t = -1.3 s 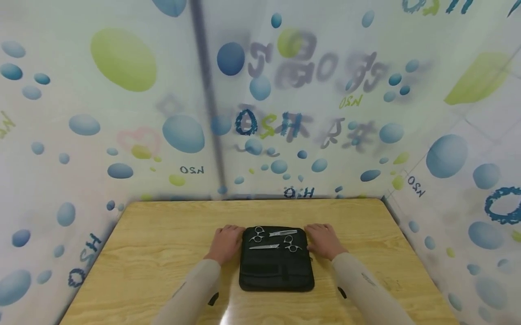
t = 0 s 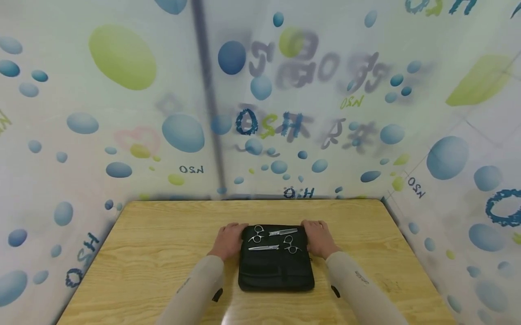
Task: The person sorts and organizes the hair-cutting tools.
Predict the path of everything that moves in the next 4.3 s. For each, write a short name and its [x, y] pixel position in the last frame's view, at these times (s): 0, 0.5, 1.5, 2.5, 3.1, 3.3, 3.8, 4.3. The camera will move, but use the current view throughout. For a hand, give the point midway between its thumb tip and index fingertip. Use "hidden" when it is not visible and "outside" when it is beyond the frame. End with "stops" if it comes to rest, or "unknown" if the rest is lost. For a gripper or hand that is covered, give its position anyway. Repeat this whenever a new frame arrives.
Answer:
black zippered scissor case: [276, 258] [276, 258] [276, 264] [275, 274] stops
left hand: [240, 232] [240, 230] [240, 238] [241, 257] [240, 275] [240, 280] [244, 280] [265, 280]
right hand: [300, 236] [302, 235] [304, 242] [306, 258] [309, 267] [308, 272] [309, 268] [307, 264]

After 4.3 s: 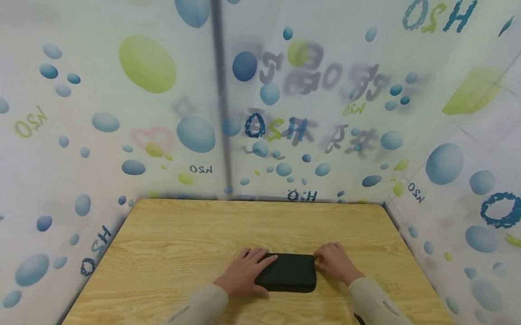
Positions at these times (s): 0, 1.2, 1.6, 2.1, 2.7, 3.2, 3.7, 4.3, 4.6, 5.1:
right hand: [309, 263] [311, 261] [314, 261] [311, 261] [312, 262] [314, 265] [316, 272] [315, 281] [315, 285] [314, 289]

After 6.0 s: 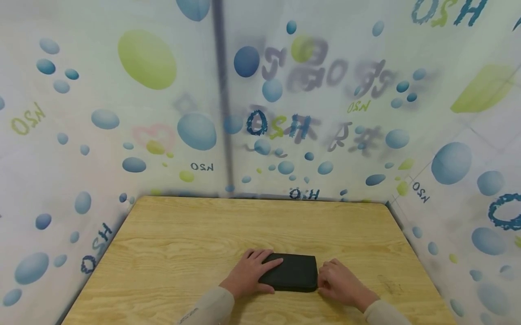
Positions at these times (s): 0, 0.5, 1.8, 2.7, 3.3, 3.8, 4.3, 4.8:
left hand: [275, 276] [275, 276] [275, 275] [275, 275] [260, 273] [260, 273] [262, 274] [267, 279]
right hand: [315, 292] [309, 295] [291, 296] [282, 296] [283, 296] [284, 294] [289, 283] [294, 269]

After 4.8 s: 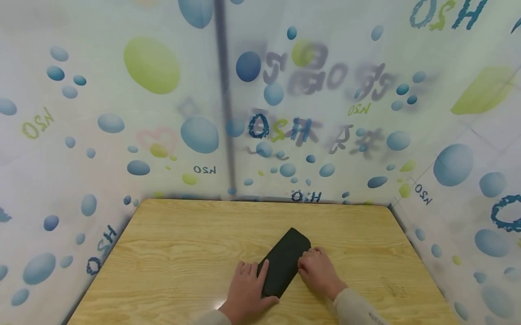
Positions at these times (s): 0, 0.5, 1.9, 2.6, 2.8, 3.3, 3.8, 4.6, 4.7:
right hand: [296, 271] [297, 256] [297, 255] [299, 258] [300, 260] [301, 265] [302, 268] [303, 275] [303, 275]

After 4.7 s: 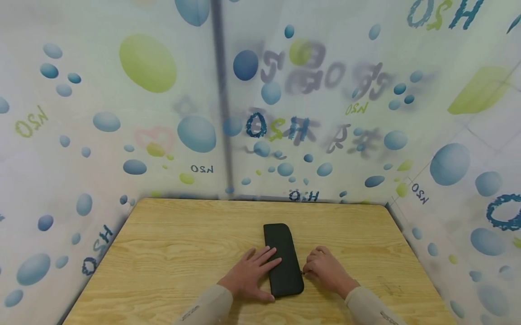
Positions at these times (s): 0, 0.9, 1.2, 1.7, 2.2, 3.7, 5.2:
right hand: [300, 274] [300, 278] [300, 278] [301, 279] [301, 281] [301, 290] [298, 299]

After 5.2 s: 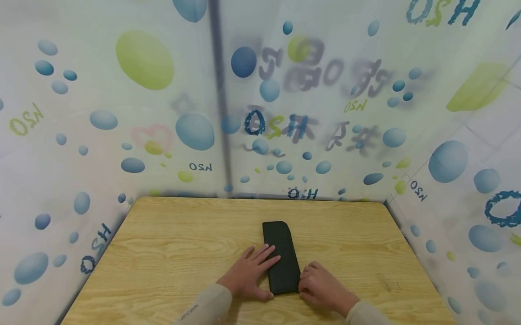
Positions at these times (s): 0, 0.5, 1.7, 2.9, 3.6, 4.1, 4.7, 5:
right hand: [296, 297] [293, 299] [282, 302] [272, 303] [293, 286] [316, 262] [324, 257] [325, 258]

